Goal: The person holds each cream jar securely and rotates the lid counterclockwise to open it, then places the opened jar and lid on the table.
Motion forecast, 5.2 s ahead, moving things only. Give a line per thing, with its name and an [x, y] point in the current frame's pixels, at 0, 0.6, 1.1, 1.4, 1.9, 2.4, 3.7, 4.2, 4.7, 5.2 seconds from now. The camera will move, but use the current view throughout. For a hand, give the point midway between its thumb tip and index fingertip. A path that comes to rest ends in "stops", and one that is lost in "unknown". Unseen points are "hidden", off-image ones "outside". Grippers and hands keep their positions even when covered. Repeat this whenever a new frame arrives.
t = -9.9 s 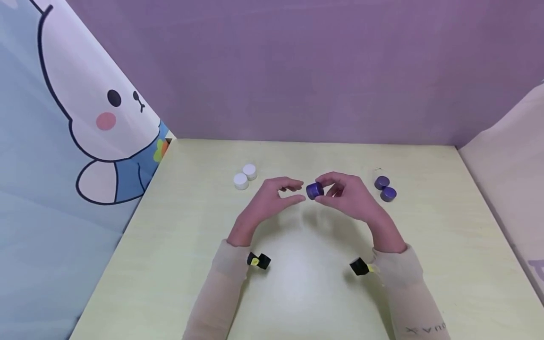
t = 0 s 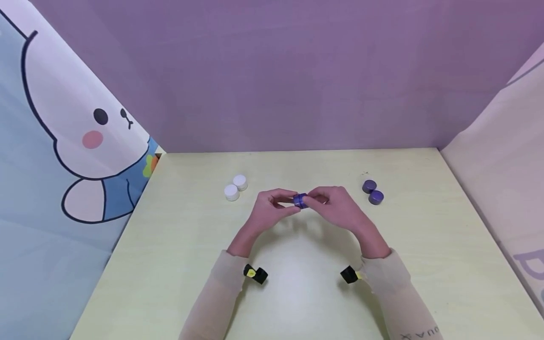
purple jar lid with white liner: [304, 199] [303, 199] [303, 200] [303, 199] [304, 199] [300, 200] [307, 196] [313, 197] [316, 198] [323, 198]
right hand: [303, 201] [301, 201] [301, 200] [300, 202] [301, 199] [299, 200] [304, 198] [310, 199] [312, 200] [319, 199]

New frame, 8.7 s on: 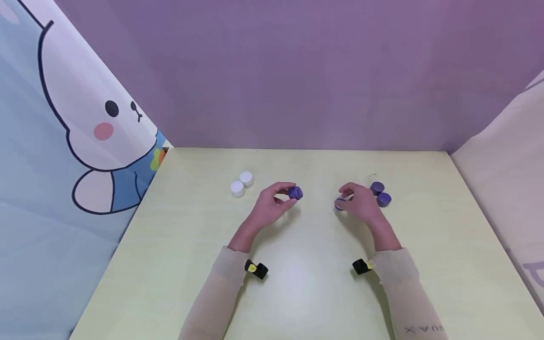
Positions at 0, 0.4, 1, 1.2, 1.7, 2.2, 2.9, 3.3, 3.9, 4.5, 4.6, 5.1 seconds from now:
purple cream jar body: [295, 193] [294, 193] [291, 195] [287, 192] [285, 191] [284, 192] [283, 195] [281, 195] [282, 198] stops
left hand: [294, 192] [294, 191] [292, 195] [287, 193] [284, 191] [283, 193] [283, 196] stops
right hand: [337, 197] [333, 195] [324, 199] [321, 201] [320, 201] [320, 201] [323, 200] [323, 201] [327, 198] [333, 192] [334, 192] [338, 191]

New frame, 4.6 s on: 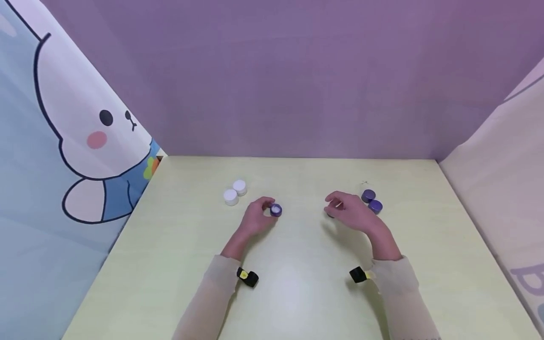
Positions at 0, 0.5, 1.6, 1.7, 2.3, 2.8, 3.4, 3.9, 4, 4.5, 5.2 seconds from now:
purple cream jar with lid: [376, 207] [376, 207] [376, 207] [376, 207] [374, 209] [375, 208] [375, 207] [362, 195] [356, 192] [326, 194] [315, 197]
left hand: [274, 210] [273, 210] [270, 212] [270, 212] [270, 212] [272, 211] [274, 205] [278, 204] [279, 201] [289, 200] [294, 199]
right hand: [324, 206] [328, 205] [374, 196] [375, 197] [374, 205] [375, 211] [375, 210] [361, 194] [354, 192] [326, 195] [313, 198]

